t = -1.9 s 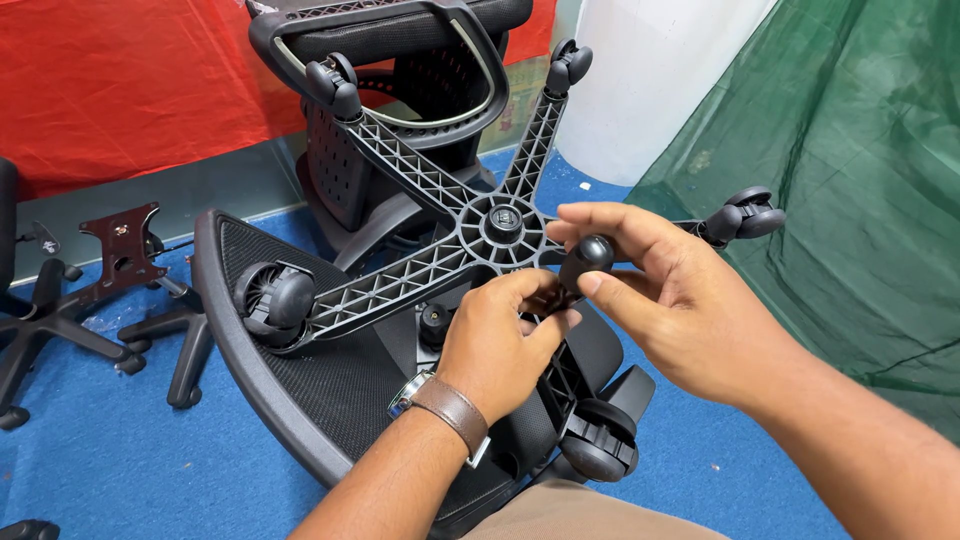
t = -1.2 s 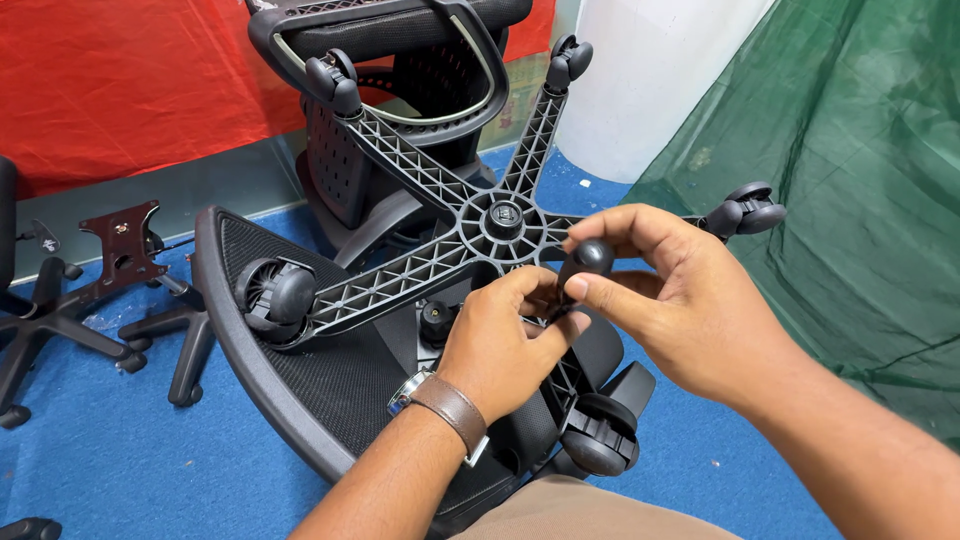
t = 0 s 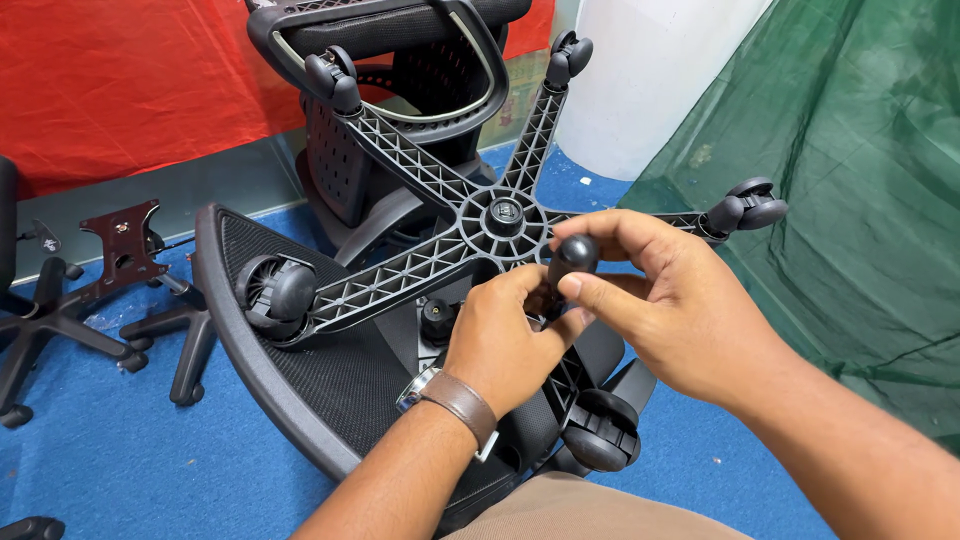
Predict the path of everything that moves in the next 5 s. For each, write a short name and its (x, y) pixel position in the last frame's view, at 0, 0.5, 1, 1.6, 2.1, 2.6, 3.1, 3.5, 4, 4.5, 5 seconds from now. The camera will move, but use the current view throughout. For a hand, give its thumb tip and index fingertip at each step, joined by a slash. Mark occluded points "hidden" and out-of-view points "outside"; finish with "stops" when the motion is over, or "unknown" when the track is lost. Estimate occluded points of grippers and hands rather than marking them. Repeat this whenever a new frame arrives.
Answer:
black-handled screwdriver: (562, 279) (571, 267) (568, 266) (570, 272) (569, 268) (568, 262) (568, 261) (565, 260) (570, 265) (578, 262) (581, 263)
right hand: (572, 287)/(558, 245) (580, 271)/(562, 220) (576, 268)/(559, 212) (571, 270)/(569, 233) (573, 271)/(557, 228) (578, 259)/(570, 222) (581, 261)/(559, 210) (579, 257)/(572, 217) (574, 268)/(557, 220) (572, 259)/(570, 199) (571, 273)/(570, 220)

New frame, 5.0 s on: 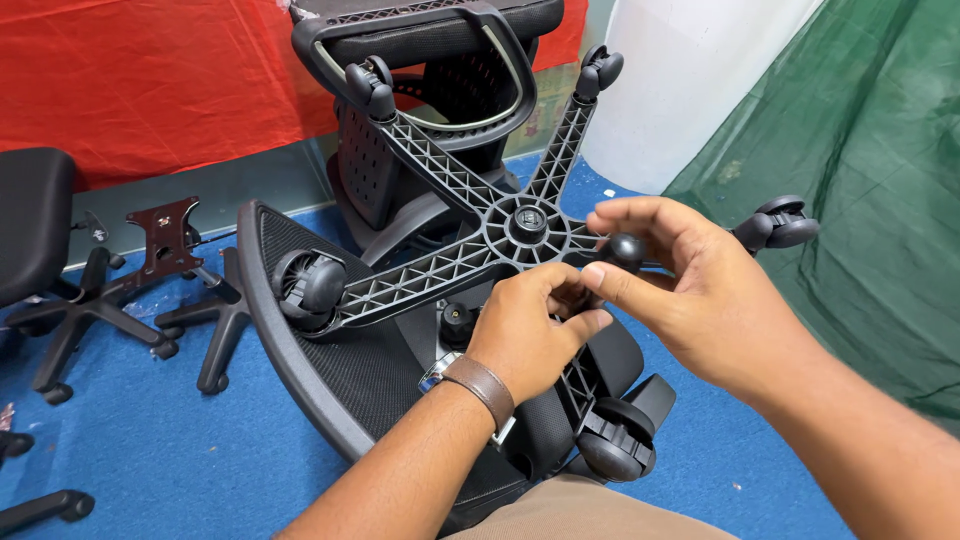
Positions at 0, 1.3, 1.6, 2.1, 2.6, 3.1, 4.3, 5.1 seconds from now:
black-handled screwdriver: (606, 267) (584, 270) (584, 271) (586, 268) (594, 267) (584, 271) stops
right hand: (597, 275)/(597, 224) (601, 276)/(586, 239) (594, 271)/(586, 240) (592, 267)/(574, 223) (576, 274)/(568, 229) (582, 277)/(571, 223) (572, 279)/(576, 244) (575, 283)/(579, 256)

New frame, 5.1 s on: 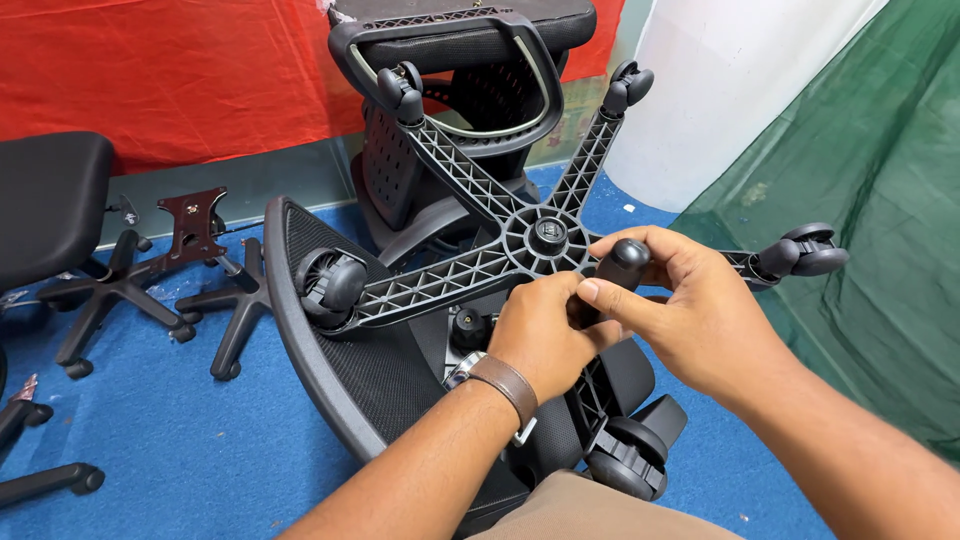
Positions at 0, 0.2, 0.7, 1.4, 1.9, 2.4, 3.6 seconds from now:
black-handled screwdriver: (603, 285) (596, 285) (604, 291) (636, 224) (607, 234) (620, 235) (612, 236)
left hand: (628, 330)/(594, 314) (626, 328)/(584, 312) (618, 346)/(594, 326) (506, 302)/(465, 247) (473, 301)/(471, 290) (516, 325)/(491, 313) (614, 265)/(609, 253)
right hand: (590, 291)/(595, 265) (587, 296)/(606, 265) (598, 294)/(603, 250) (643, 211)/(641, 177) (601, 228)/(603, 198) (616, 231)/(621, 207) (607, 226)/(605, 193)

